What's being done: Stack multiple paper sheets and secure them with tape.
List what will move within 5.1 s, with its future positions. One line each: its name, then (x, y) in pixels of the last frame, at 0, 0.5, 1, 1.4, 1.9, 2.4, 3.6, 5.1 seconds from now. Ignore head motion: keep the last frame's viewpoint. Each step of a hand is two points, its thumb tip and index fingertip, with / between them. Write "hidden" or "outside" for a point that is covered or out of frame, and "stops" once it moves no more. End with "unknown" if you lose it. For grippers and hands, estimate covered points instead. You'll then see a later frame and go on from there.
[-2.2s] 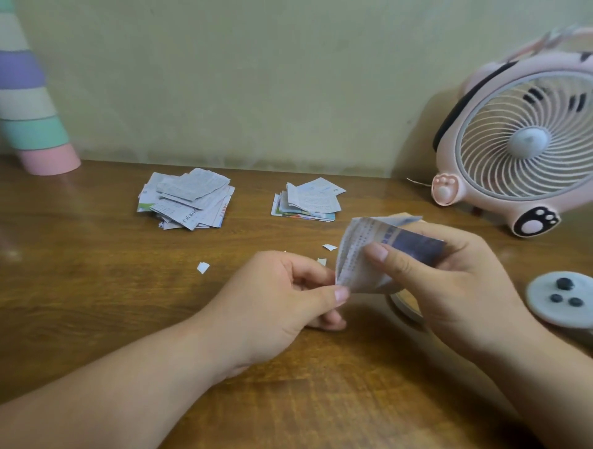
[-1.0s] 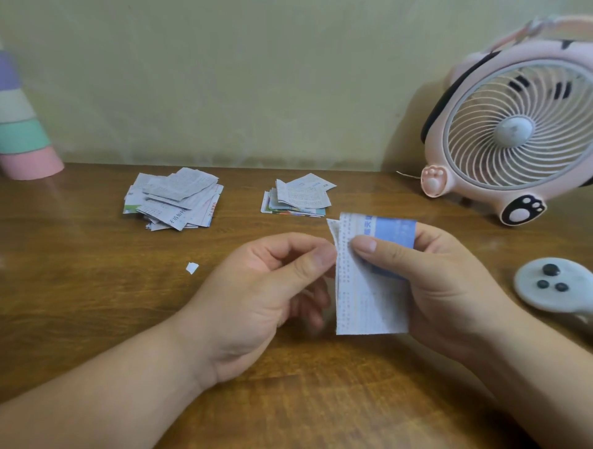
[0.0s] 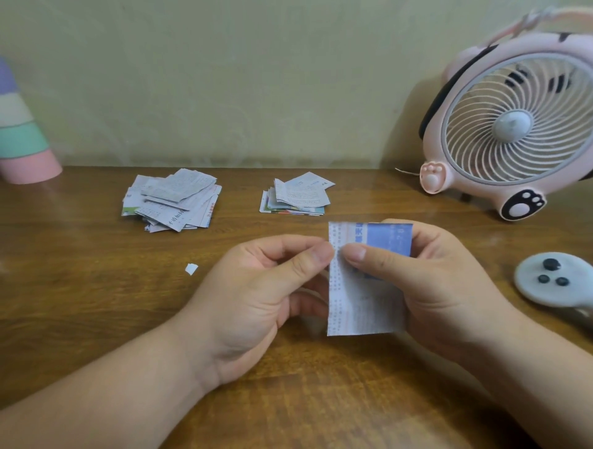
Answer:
folded newspaper sheet with blue patch: (369, 279) (358, 291) (320, 266) (333, 254) (335, 239) (356, 238) (358, 304) (354, 288)
left hand: (327, 260)/(343, 255) (338, 244)/(339, 254) (289, 216)/(299, 229) (309, 237)/(292, 201) (285, 261)/(310, 230) (331, 258)/(330, 271) (332, 262)/(339, 284) (341, 296)/(349, 284)
right hand: (348, 255)/(339, 247) (335, 261)/(331, 261) (328, 273)/(324, 284) (340, 258)/(351, 276) (406, 282)/(347, 250) (358, 252)/(345, 240) (350, 260)/(353, 232) (372, 264)/(392, 286)

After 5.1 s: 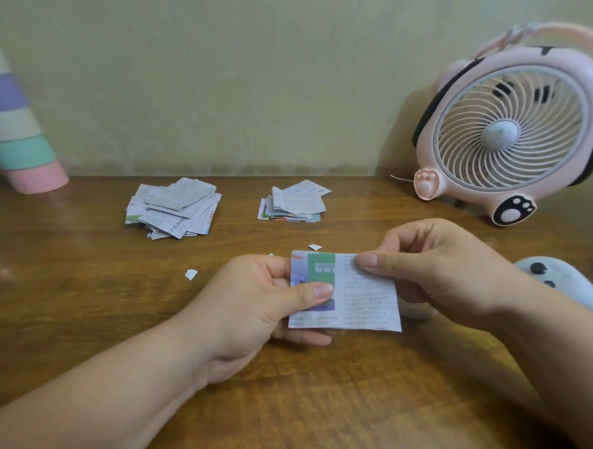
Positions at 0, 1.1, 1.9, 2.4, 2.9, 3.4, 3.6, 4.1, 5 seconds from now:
folded newspaper sheet with blue patch: (344, 291) (314, 253) (309, 264) (184, 203) (179, 215) stops
thin roll of white tape: (415, 305) (415, 305) (415, 305) (415, 305) (355, 299) (305, 294) (289, 300) (289, 328) (264, 286)
left hand: (331, 298)/(340, 288) (306, 255)/(276, 214) (293, 245)/(286, 239) (159, 200)/(153, 198) (292, 238)/(261, 294) (291, 271)/(293, 239) (288, 264)/(290, 256) (279, 260)/(284, 225) (255, 220)/(242, 236)
right hand: (359, 268)/(380, 289) (348, 257)/(353, 217) (338, 251)/(346, 263) (307, 240)/(307, 243) (364, 271)/(351, 228) (305, 271)/(297, 218) (292, 274)/(288, 231) (284, 261)/(276, 297) (239, 302)/(262, 328)

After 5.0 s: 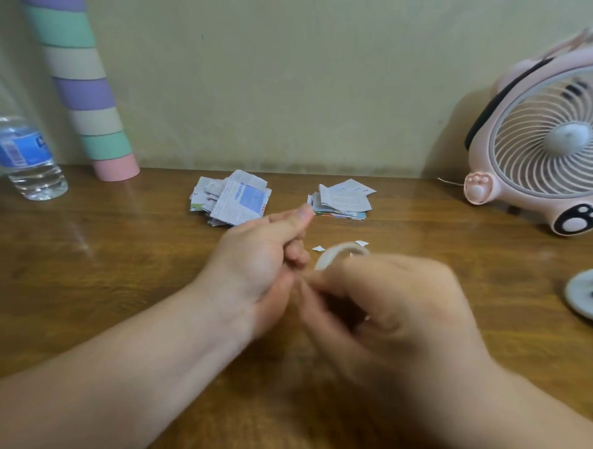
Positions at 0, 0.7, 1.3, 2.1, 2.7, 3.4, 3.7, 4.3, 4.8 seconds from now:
thin roll of white tape: (345, 262) (434, 276) hidden hidden (464, 288) stops
small piece of double-sided tape: hidden (339, 246) (340, 253) (341, 259) (340, 265) (345, 242) (355, 243) (362, 249) (363, 249)
left hand: (317, 210)/(306, 224) (346, 253)/(353, 258) (350, 265)/(358, 262) (345, 256)/(371, 267) (345, 260)/(354, 285) (289, 207)/(351, 246) (288, 220)/(356, 243) (330, 239)/(372, 246) (327, 237)/(372, 242)
right hand: (311, 280)/(328, 304) (410, 269)/(398, 244) (345, 259)/(352, 264) (349, 263)/(346, 278) (340, 276)/(333, 271) (354, 255)/(370, 266) (359, 253)/(354, 272) (364, 254)/(359, 271) (363, 261)/(360, 267)

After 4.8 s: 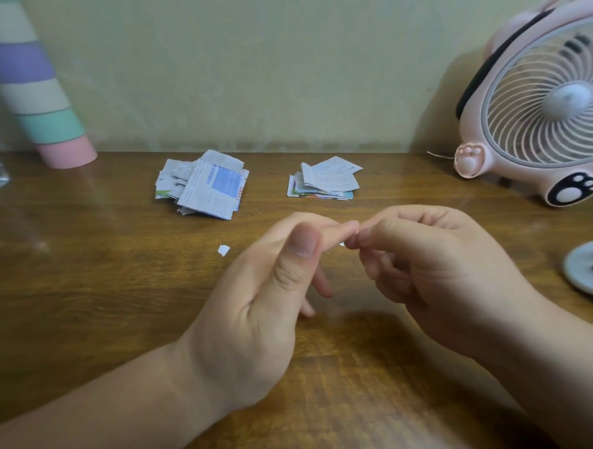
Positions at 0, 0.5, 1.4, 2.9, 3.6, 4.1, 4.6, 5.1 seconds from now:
small piece of double-sided tape: (353, 235) (346, 232) (347, 233) (344, 243) (331, 256) (335, 246) hidden hidden
white scrap of tape backing: hidden hidden hidden hidden hidden (340, 243) (350, 240) (357, 238)
left hand: (308, 225)/(363, 226) (296, 214)/(356, 217) (288, 206)/(353, 221) (325, 260)/(351, 242) (350, 280)/(342, 263) (333, 277)/(351, 254) (313, 223)/(315, 258) (302, 214)/(320, 243)
right hand: (353, 249)/(350, 256) (351, 230)/(351, 258) (342, 229)/(347, 247) (351, 247)/(354, 264) (337, 257)/(350, 273) (327, 252)/(351, 266) (359, 235)/(363, 241) (367, 220)/(353, 219)

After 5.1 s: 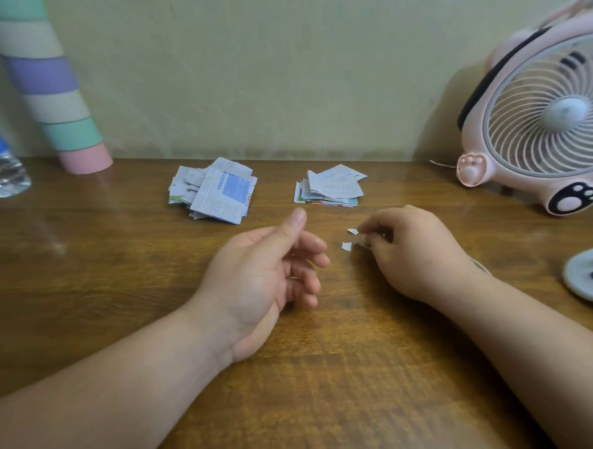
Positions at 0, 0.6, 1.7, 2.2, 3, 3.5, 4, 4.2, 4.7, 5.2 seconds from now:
white scrap of tape backing: (361, 243) (326, 233) stops
newspaper sheet with plain text: (335, 185) (321, 178) (306, 182) (330, 162) (341, 264) (372, 305) (351, 282) (352, 255) (352, 266) (372, 286)
newspaper sheet with green picture: hidden hidden hidden hidden hidden hidden (377, 282) (378, 221) (364, 205) (364, 205)
left hand: (310, 219)/(326, 247) (234, 171)/(319, 213) (245, 173)/(317, 215) (302, 208)/(302, 205) (355, 279)/(333, 186) (373, 273)/(338, 193) (355, 265)/(313, 186) (338, 253)/(303, 189) (334, 248)/(298, 181) (348, 253)/(317, 195)
right hand: (371, 227)/(357, 225) (334, 179)/(337, 188) (315, 188)/(331, 191) (342, 155)/(355, 178) (337, 257)/(353, 283) (371, 260)/(359, 288) (365, 248)/(379, 272) (383, 198)/(391, 220) (385, 174)/(392, 154) (349, 245)/(345, 248)

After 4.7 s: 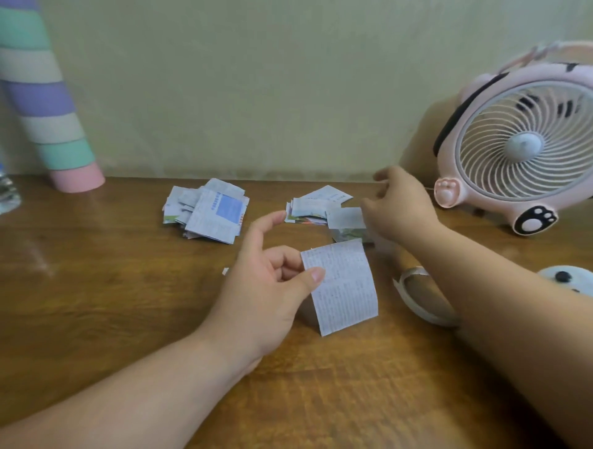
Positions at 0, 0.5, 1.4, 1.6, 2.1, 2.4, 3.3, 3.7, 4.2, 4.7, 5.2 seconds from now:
newspaper sheet with plain text: (341, 286) (358, 300) (363, 323) (369, 324) (392, 331) (403, 330) (394, 326) (379, 299) (374, 305) (375, 322) (366, 309)
left hand: (324, 268)/(290, 205) (336, 272)/(308, 220) (348, 297)/(317, 222) (354, 299)/(328, 231) (332, 309)/(358, 282) (338, 312)/(357, 288) (356, 305)/(349, 304) (349, 296)/(352, 301) (350, 297)/(342, 311) (366, 296)/(353, 311) (337, 305)/(341, 309)
right hand: (369, 197)/(375, 178) (338, 265)/(334, 268) (346, 273)/(379, 302) (352, 284)/(357, 300) (352, 292)/(345, 307) (365, 301)/(368, 314) (364, 286)/(359, 314) (352, 325)/(345, 250) (356, 307)/(348, 284) (348, 304)/(355, 302) (360, 307)/(356, 297)

